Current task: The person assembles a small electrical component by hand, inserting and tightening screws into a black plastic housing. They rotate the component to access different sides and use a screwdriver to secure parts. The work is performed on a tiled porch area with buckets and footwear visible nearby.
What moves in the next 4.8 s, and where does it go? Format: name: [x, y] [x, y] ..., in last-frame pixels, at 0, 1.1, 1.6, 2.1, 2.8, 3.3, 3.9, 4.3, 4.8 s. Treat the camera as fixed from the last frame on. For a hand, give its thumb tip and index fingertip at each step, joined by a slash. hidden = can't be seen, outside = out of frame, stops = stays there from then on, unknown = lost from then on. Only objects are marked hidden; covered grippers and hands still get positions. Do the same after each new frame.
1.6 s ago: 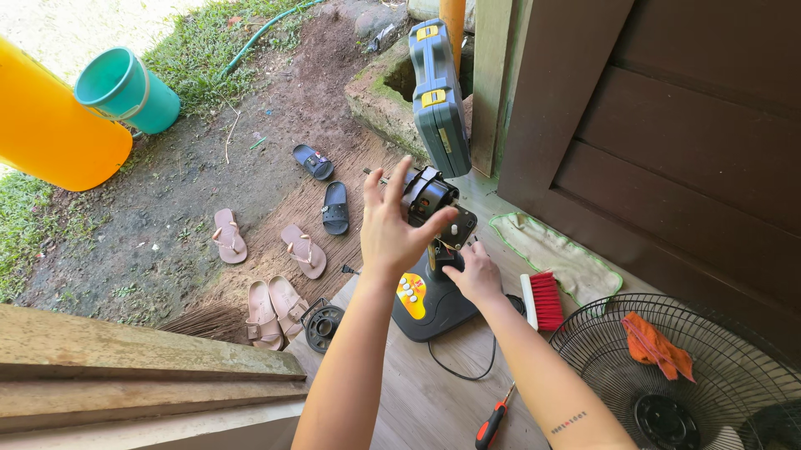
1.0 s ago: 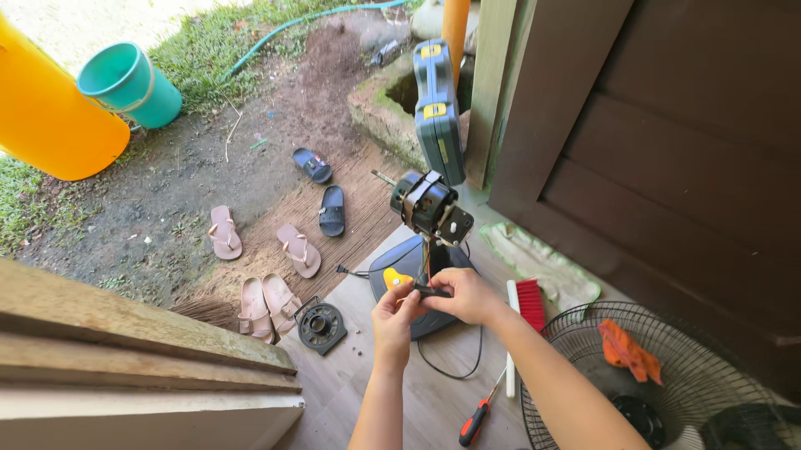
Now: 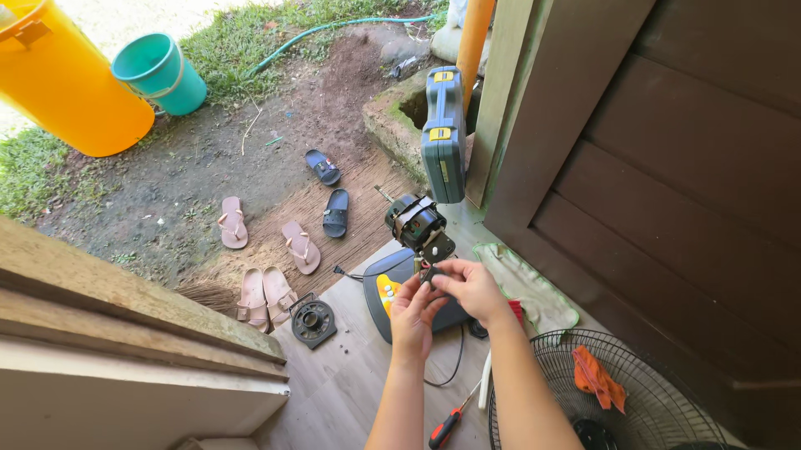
small black capacitor with wires: [432, 276] [448, 305] [490, 255] [495, 250] [469, 266] [478, 255] [450, 255] [435, 248] [415, 247]
gray and white fan gearbox: [437, 247] [437, 247] [437, 247] [437, 247] [430, 259] [415, 266] [429, 260] stops
left hand: [423, 287]/[424, 275] [432, 302]/[433, 300] [475, 268]/[475, 266] [473, 291]/[459, 275] [437, 276]/[436, 219] [419, 288]/[428, 231] [445, 285]/[429, 223] [434, 256]/[425, 246] [409, 244]/[407, 239]
right hand: [437, 280]/[433, 273] [443, 312]/[448, 295] [488, 264]/[488, 245] [488, 243]/[490, 244] [474, 251]/[464, 265] [482, 243]/[467, 252] [468, 240]/[452, 250] [449, 245]/[440, 252] [446, 251]/[442, 236]

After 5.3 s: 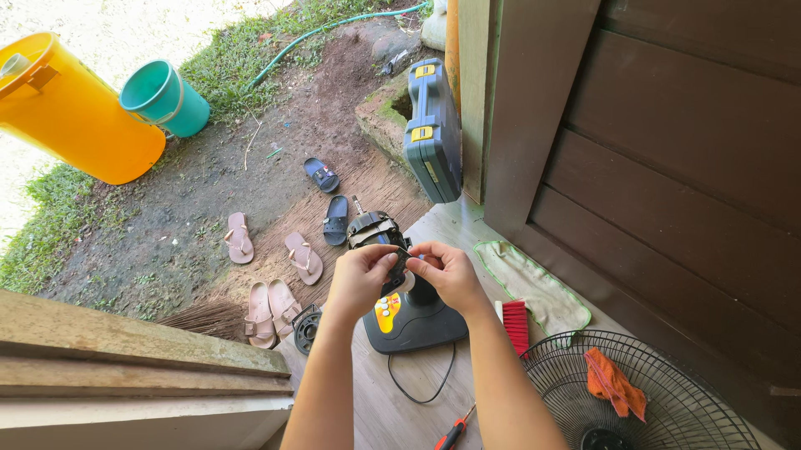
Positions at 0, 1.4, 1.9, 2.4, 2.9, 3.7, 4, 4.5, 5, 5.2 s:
small black capacitor with wires: [397, 260] [414, 282] [394, 272] [390, 272] [398, 276] [439, 271] [436, 254] [422, 265] [413, 267] [414, 270]
left hand: [395, 256]/[398, 247] [414, 289]/[405, 273] [387, 282]/[367, 260] [391, 275]/[375, 255] [408, 289]/[382, 269] [442, 290]/[432, 257] [446, 274]/[423, 246] [404, 301]/[378, 272] [417, 285]/[395, 267] [417, 283]/[397, 267]
right hand: [411, 264]/[411, 256] [426, 303]/[409, 270] [401, 290]/[400, 259] [417, 263]/[410, 258] [420, 264]/[422, 277] [447, 272]/[438, 264] [445, 248]/[439, 258] [432, 255]/[427, 274] [426, 258]/[415, 258] [423, 262]/[415, 258]

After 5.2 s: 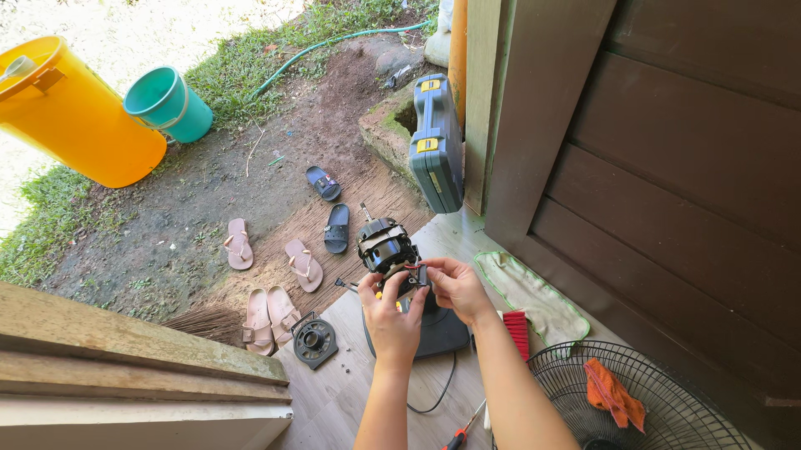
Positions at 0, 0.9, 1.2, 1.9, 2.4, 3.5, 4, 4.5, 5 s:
small black capacitor with wires: [421, 276] [421, 286] [420, 290] [427, 292] [431, 270] [340, 310] [406, 267] [449, 245] [429, 261]
left hand: [424, 289]/[405, 273] [419, 301]/[385, 273] [416, 305]/[382, 274] [425, 302]/[396, 275] [410, 288]/[392, 251] [350, 295]/[354, 289] [390, 271]/[406, 259] [431, 295]/[377, 234] [421, 292]/[386, 240]
right hand: [429, 269]/[421, 265] [424, 289]/[424, 276] [425, 294]/[425, 281] [435, 279]/[429, 272] [441, 262]/[436, 258] [406, 354]/[408, 335] [382, 284]/[416, 276] [444, 260]/[452, 238] [424, 280]/[430, 251]

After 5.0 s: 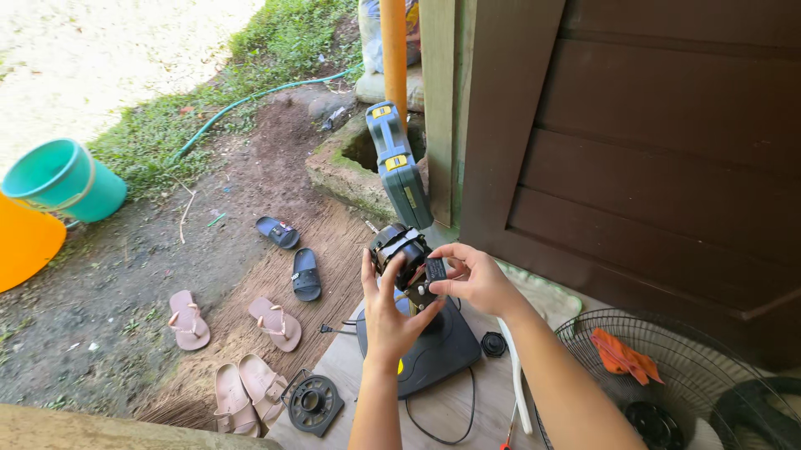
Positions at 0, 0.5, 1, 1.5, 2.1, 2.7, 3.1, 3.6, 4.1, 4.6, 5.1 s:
black fan stand with exposed motor: [400, 254] [384, 258] [385, 263] [388, 263] [388, 261] [383, 265] [382, 265] [381, 269] [374, 277] [381, 278] [393, 270]
small black capacitor with wires: [436, 270] [401, 281] [357, 332] hidden hidden hidden hidden hidden hidden hidden hidden
gray and white fan gearbox: [423, 292] [423, 292] [423, 292] [423, 292] [416, 290] [397, 300] [391, 303] [387, 311] [373, 318] [383, 320] [381, 314]
left hand: [440, 300]/[396, 254] [396, 327]/[371, 284] [378, 334]/[364, 281] [368, 321]/[333, 268] [380, 276]/[354, 246] [390, 316]/[350, 249] [379, 314]/[351, 250] [369, 321]/[349, 255] [380, 322]/[341, 258] [384, 292]/[348, 260] [386, 290]/[368, 259]
right hand: [436, 290]/[434, 261] [398, 299]/[399, 273] [359, 355]/[361, 321] [423, 312]/[435, 271] [403, 311]/[426, 269] [380, 323]/[409, 283] [393, 317]/[410, 273] [394, 289]/[404, 251] [411, 268]/[414, 251] [366, 250]/[369, 228] [424, 240]/[417, 222]

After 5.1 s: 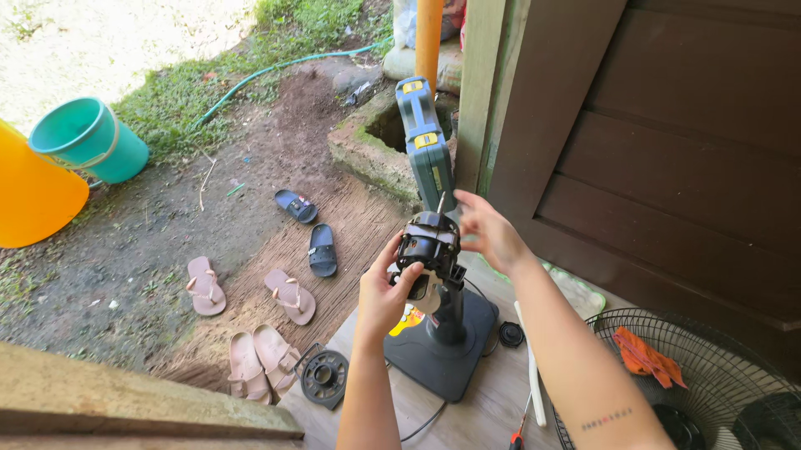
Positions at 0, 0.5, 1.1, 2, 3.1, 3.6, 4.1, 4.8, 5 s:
black fan stand with exposed motor: [429, 246] [422, 245] [364, 232] [349, 235] [390, 230] [389, 231] [388, 229] [398, 239] [374, 241]
gray and white fan gearbox: [419, 289] [407, 287] [354, 273] [319, 270] [357, 261] [357, 261] [361, 260] [403, 275] [379, 279]
left hand: [421, 266]/[402, 234] [413, 265]/[395, 231] [346, 255]/[333, 235] [322, 264]/[308, 252] [375, 260]/[348, 239] [373, 262]/[350, 240] [378, 259]/[352, 243] [433, 268]/[383, 234] [406, 269]/[355, 232]
right hand: [461, 219]/[452, 201] [440, 295]/[438, 270] [413, 279]/[409, 260] [387, 286]/[394, 276] [417, 288]/[426, 252] [403, 265]/[414, 259] [412, 301]/[434, 278] [393, 328]/[410, 285] [388, 330]/[395, 293]

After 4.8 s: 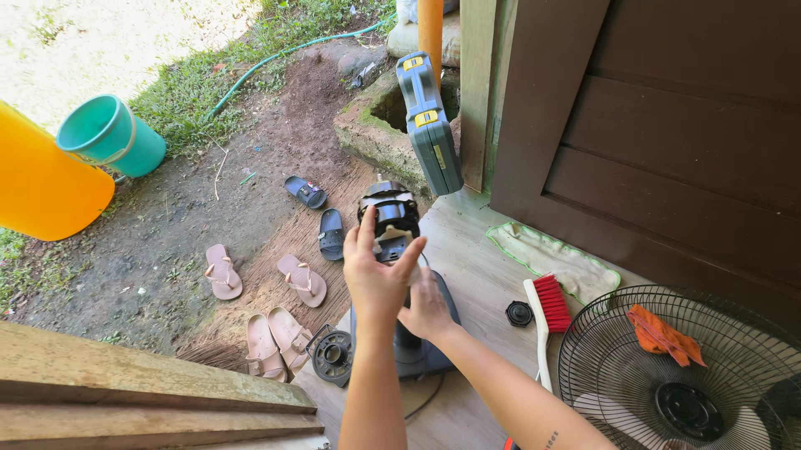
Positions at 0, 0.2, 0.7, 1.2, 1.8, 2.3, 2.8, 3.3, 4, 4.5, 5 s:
black fan stand with exposed motor: [389, 215] [367, 217] [372, 217] [379, 224] [395, 217] [413, 222] [408, 230] [404, 231] [406, 231] [404, 243] [400, 233]
gray and white fan gearbox: [392, 249] [368, 254] [391, 246] [404, 259] [439, 231] [468, 216] [464, 217] [462, 219] [456, 214] [459, 247] [453, 241]
left hand: [421, 241]/[370, 209] [394, 243]/[342, 208] [419, 236]/[335, 216] [375, 224]/[341, 204] [388, 225]/[364, 208] [421, 239]/[385, 208] [412, 308]/[400, 296] [366, 237]/[338, 229] [336, 244]/[353, 239] [340, 228]/[352, 225] [345, 207]/[369, 212]
right hand: [392, 303]/[408, 261] [389, 306]/[394, 270] [421, 278]/[420, 228] [398, 280]/[413, 235] [429, 257]/[439, 209] [461, 237]/[461, 203] [456, 239]/[460, 208] [457, 244]/[457, 196] [451, 241]/[449, 192] [456, 283]/[452, 235] [454, 271]/[447, 226]

